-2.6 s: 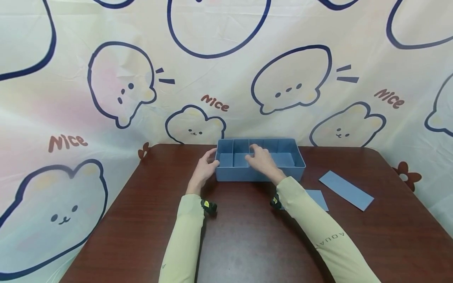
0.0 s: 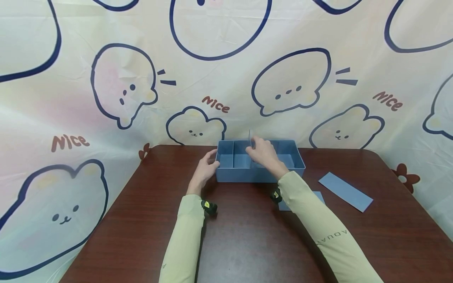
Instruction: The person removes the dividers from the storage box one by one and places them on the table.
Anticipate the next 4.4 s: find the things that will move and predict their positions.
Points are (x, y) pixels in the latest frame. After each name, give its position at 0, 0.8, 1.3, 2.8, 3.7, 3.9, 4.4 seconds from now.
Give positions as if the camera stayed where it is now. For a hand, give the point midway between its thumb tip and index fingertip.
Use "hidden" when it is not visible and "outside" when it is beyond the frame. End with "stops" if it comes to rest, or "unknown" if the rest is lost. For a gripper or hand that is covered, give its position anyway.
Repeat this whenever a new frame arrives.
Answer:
blue plastic divider: (250, 149) (249, 147) (251, 146) (247, 149) (247, 166) (246, 170) (247, 177)
right hand: (245, 143) (247, 142) (250, 139) (252, 144) (250, 158) (249, 161) (248, 170)

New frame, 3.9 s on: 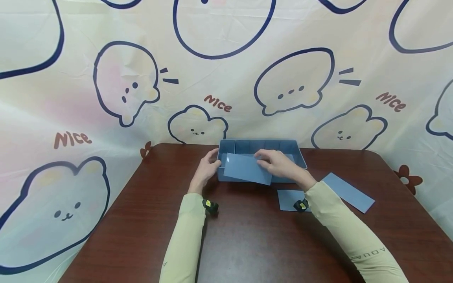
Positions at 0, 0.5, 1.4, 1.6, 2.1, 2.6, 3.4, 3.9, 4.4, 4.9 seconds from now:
blue plastic divider: (248, 169) (249, 176) (250, 191) (250, 193) (250, 197) (250, 198) (249, 202) stops
right hand: (251, 160) (250, 170) (250, 183) (249, 185) (249, 191) (248, 191) (252, 193) (250, 181) (249, 167) (242, 158)

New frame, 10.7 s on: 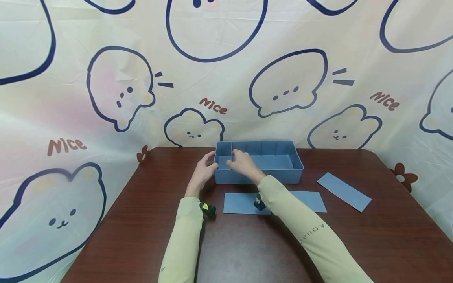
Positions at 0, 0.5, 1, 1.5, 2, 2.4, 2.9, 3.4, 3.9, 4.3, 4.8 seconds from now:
blue plastic divider: (231, 156) (231, 155) (231, 156) (231, 154) (232, 152) (231, 152) (231, 150) (230, 148) (232, 145) stops
right hand: (225, 157) (225, 156) (225, 155) (225, 153) (225, 151) (225, 149) (225, 147) (227, 143) (230, 141) (234, 143) (237, 146)

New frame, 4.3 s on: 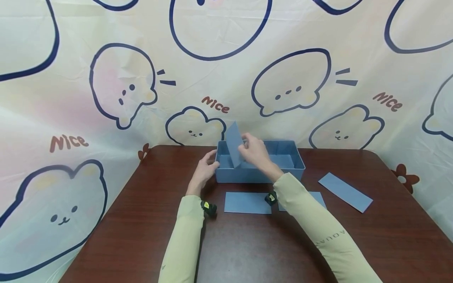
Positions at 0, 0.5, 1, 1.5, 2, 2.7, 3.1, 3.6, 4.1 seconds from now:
blue plastic divider: (234, 145) (236, 147) (239, 152) (242, 158) (248, 168) (257, 179) (261, 192) (268, 201) (272, 213)
right hand: (236, 142) (239, 145) (244, 150) (247, 157) (254, 168) (265, 178) (268, 189) (273, 197) (275, 203)

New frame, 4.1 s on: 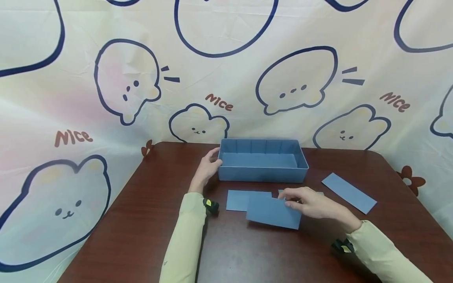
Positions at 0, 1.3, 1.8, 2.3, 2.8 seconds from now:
blue plastic divider: (274, 212) (280, 229) (282, 231) stops
right hand: (277, 202) (276, 222) stops

